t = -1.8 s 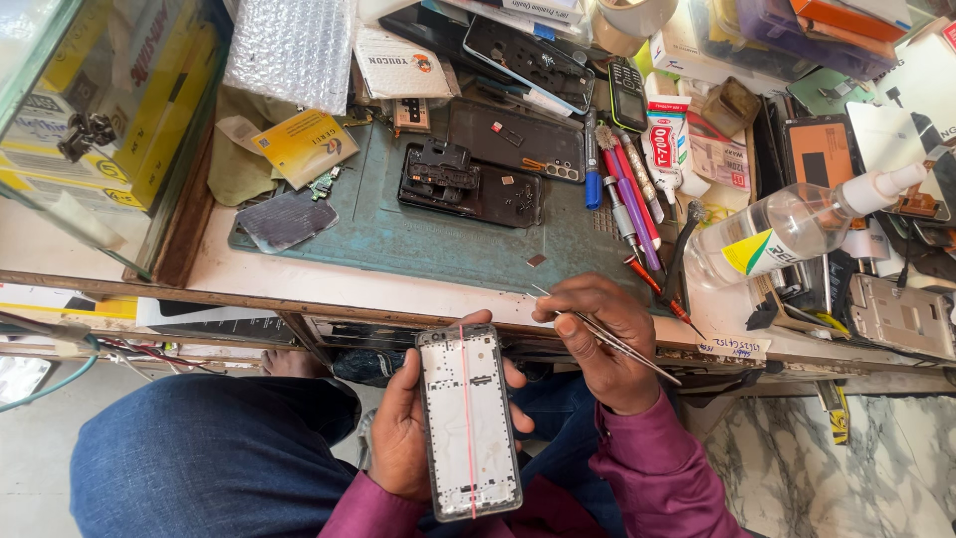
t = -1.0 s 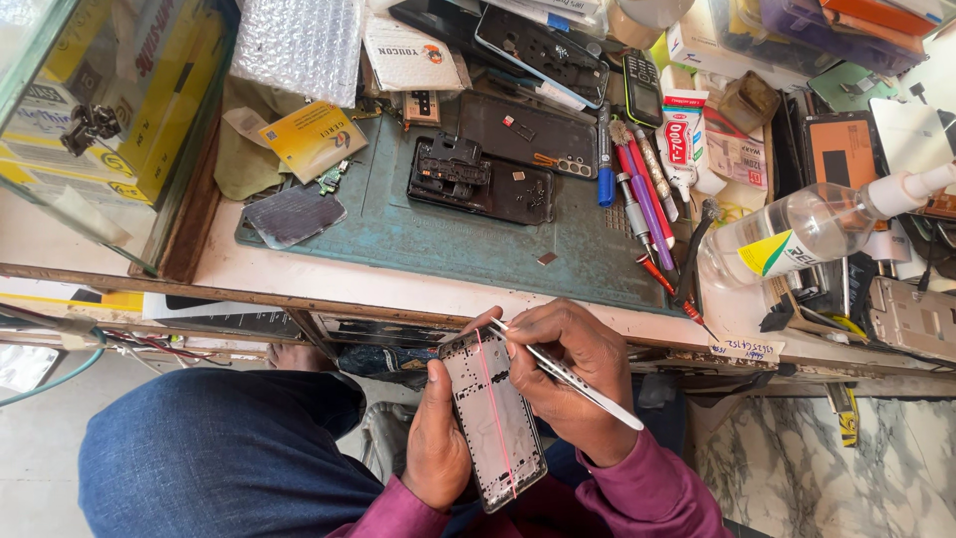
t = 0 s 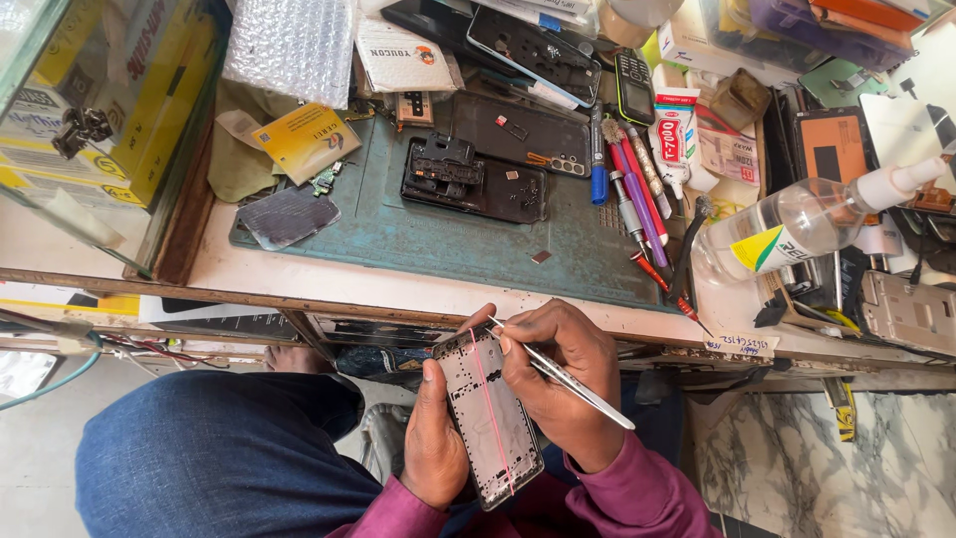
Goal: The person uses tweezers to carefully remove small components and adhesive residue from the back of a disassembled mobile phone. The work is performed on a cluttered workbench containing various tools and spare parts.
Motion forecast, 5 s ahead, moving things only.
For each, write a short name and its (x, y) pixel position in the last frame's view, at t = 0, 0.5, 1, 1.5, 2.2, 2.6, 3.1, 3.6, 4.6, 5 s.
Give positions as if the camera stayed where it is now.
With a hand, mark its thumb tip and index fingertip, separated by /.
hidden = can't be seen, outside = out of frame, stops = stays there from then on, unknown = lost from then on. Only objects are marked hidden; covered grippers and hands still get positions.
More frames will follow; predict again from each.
phone frame with pink rubber band: (488, 414) (488, 415) (486, 413) (488, 421) (492, 423) (493, 423) (480, 424) (485, 453) (464, 352) (465, 327)
metal tweezers: (562, 374) (557, 376) (558, 379) (564, 373) (562, 378) (558, 382) (570, 363) (592, 345) (614, 349) (596, 309)
left hand: (430, 359)/(481, 331) (431, 363)/(482, 324) (424, 366)/(480, 341) (424, 351)/(514, 345) (428, 350)/(522, 358) (428, 350)/(499, 331) (444, 341)/(519, 353) (404, 336)/(537, 357) (480, 378)/(483, 357) (482, 394)/(458, 382)
right hand: (509, 345)/(511, 336) (506, 339)/(515, 333) (504, 338)/(513, 332) (510, 349)/(516, 333) (506, 363)/(517, 346) (499, 378)/(503, 362) (521, 362)/(520, 330) (533, 359)/(529, 337) (555, 351)/(569, 325) (545, 310)/(553, 292)

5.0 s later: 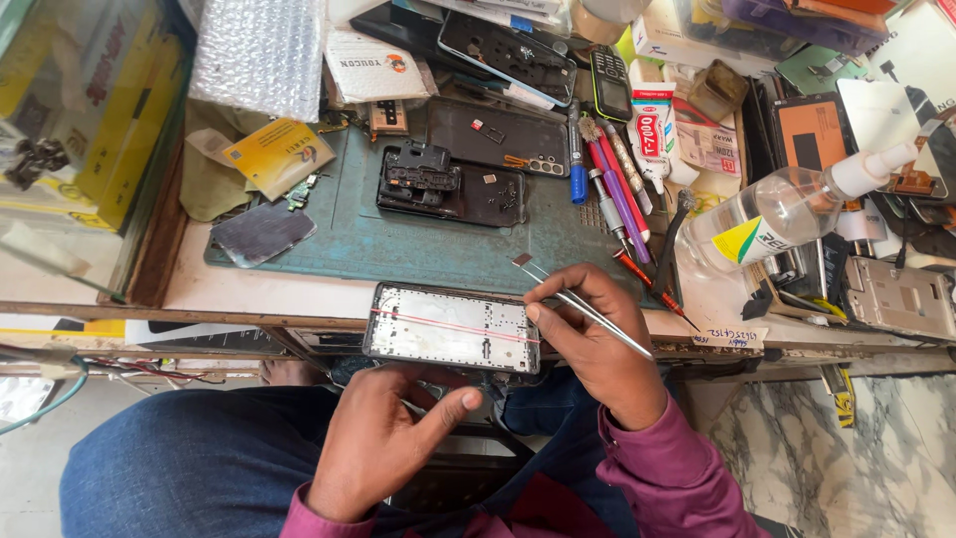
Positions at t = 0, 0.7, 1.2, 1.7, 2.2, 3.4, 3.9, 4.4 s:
metal tweezers: (584, 308) (610, 314) (617, 330) (597, 333) (604, 318) (598, 316) (607, 308) (596, 314)
left hand: (474, 399)/(451, 387) (473, 334)/(484, 333) (465, 343)/(485, 357) (464, 336)/(495, 351) (457, 336)/(484, 344) (461, 329)/(483, 332) stops
right hand: (533, 311)/(540, 293) (563, 314)/(547, 295) (565, 332)/(560, 322) (553, 329)/(547, 316) (559, 324)/(556, 304) (543, 318)/(552, 312) (553, 311)/(562, 305) (541, 312)/(553, 307)

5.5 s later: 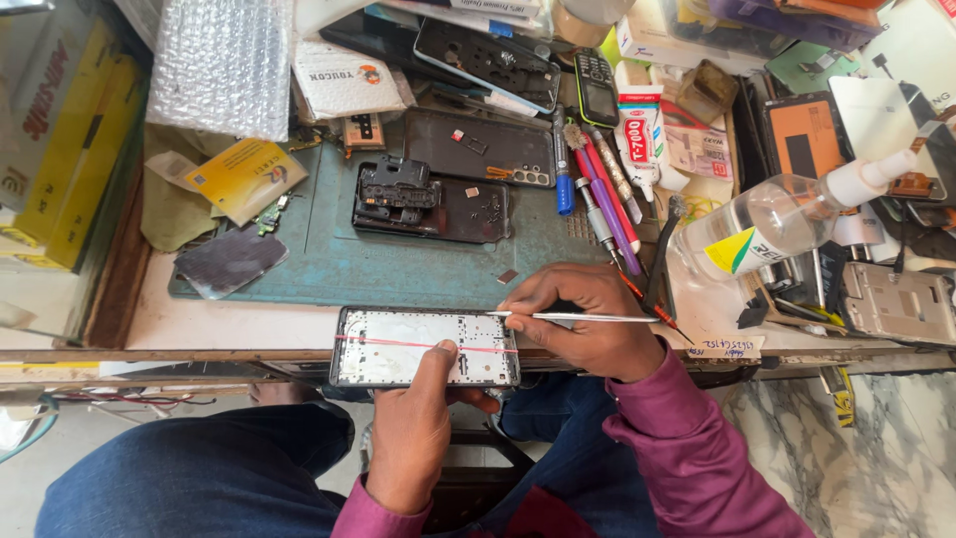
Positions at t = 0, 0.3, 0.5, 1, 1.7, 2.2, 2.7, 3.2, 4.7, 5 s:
metal tweezers: (574, 317) (572, 320) (561, 323) (577, 312) (567, 317) (568, 308) (571, 318) (562, 323) (542, 321) (551, 315)
left hand: (445, 345)/(468, 340) (449, 344)/(471, 341) (450, 343)/(477, 341) (449, 343)/(474, 339) (449, 344)/(473, 338) (444, 350)/(467, 347) (448, 353)/(471, 368) (448, 354)/(472, 366) (444, 348)/(468, 346) (446, 347)/(460, 344)
right hand: (512, 323)/(530, 317) (511, 321)/(528, 316) (499, 330)/(517, 322) (515, 318)/(536, 310) (501, 327)/(512, 316) (515, 319)/(506, 296) (513, 324)/(530, 319) (510, 333)/(525, 325) (488, 328)/(495, 325) (497, 319)/(502, 313)

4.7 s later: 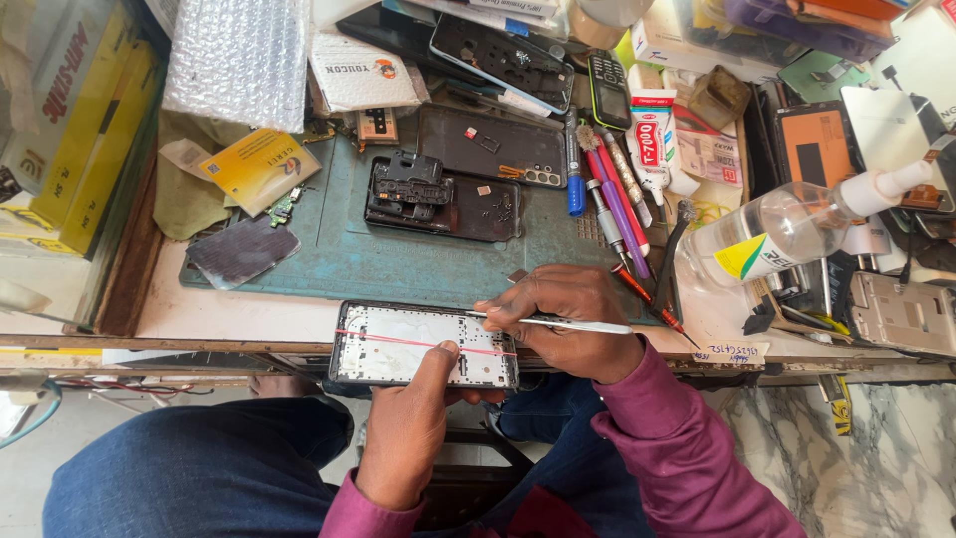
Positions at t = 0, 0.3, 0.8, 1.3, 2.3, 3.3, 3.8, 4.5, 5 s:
metal tweezers: (548, 321) (557, 315) (570, 324) (566, 333) (568, 344) (591, 331) (591, 334) (662, 398) (666, 391)
right hand: (493, 327)/(500, 324) (502, 318)/(508, 312) (509, 328)/(521, 316) (510, 330)/(514, 325) (513, 331)/(517, 329) (524, 318)/(531, 310) (528, 339)/(535, 323) (603, 401)/(606, 391) (625, 399)/(596, 393)

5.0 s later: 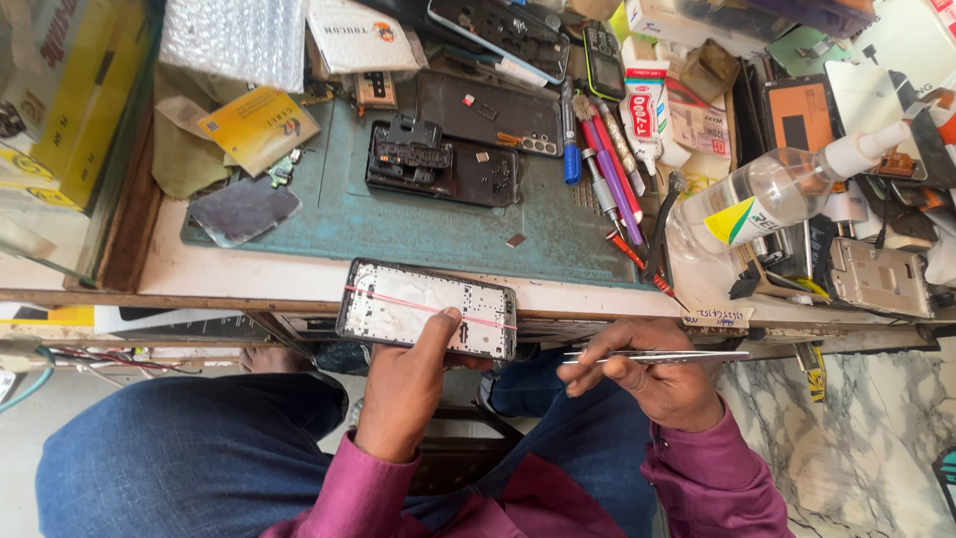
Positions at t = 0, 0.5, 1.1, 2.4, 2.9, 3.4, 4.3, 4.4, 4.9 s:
metal tweezers: (656, 356) (590, 293) (574, 303) (568, 320) (565, 317) (556, 306) (557, 308) (554, 309) (540, 312)
left hand: (448, 312)/(471, 319) (447, 304)/(469, 307) (449, 313)/(467, 308) (453, 315)/(468, 310) (449, 314)/(465, 310) (444, 312)/(459, 305) (449, 313)/(465, 309) (448, 315)/(463, 309) (441, 308)/(458, 302)
right hand: (617, 364)/(588, 360) (541, 297)/(526, 274) (525, 310)/(529, 295) (516, 317)/(523, 306) (512, 308)/(520, 304) (503, 306)/(509, 295) (502, 307)/(514, 296) (500, 309)/(514, 297) (487, 309)/(497, 298)

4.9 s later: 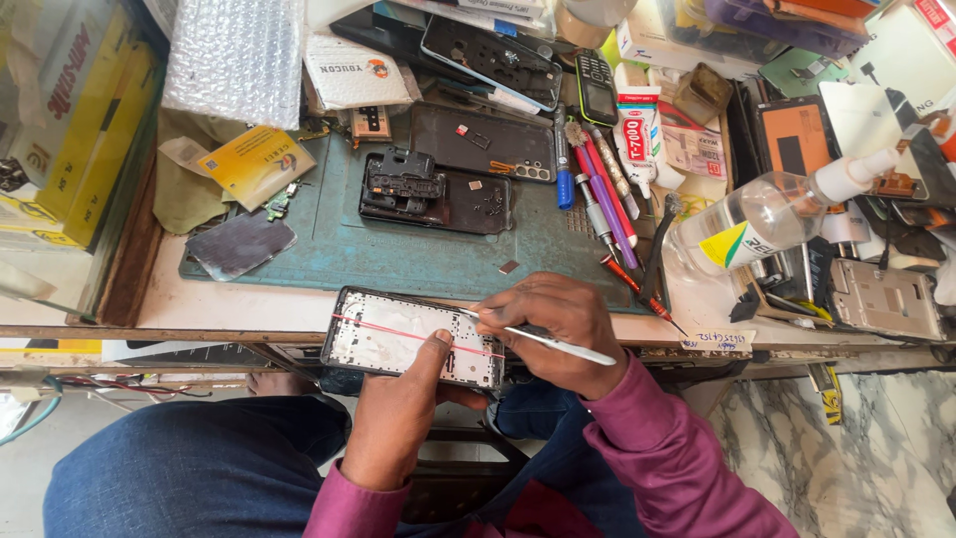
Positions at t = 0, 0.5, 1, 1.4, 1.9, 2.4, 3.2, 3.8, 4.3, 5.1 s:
phone frame with pink rubber band: (414, 339) (420, 337) (438, 357) (473, 390) (481, 409) (483, 416) (487, 425) stops
metal tweezers: (538, 336) (550, 323) (580, 345) (632, 402) (613, 427) (594, 396) (595, 394) (597, 397) stops
left hand: (441, 332)/(458, 326) (444, 335)/(462, 330) (465, 360)/(479, 360) (491, 399)/(510, 403) (499, 423)/(510, 434) (501, 432)/(509, 439) (505, 436)/(511, 441) (504, 440)/(510, 456) stops
right hand: (484, 334)/(495, 323) (495, 328)/(502, 311) (521, 353)/(529, 334) (658, 452)/(580, 389) (595, 446)/(568, 414) (571, 413)/(552, 396) (575, 427)/(553, 411) (566, 436)/(558, 420) stops

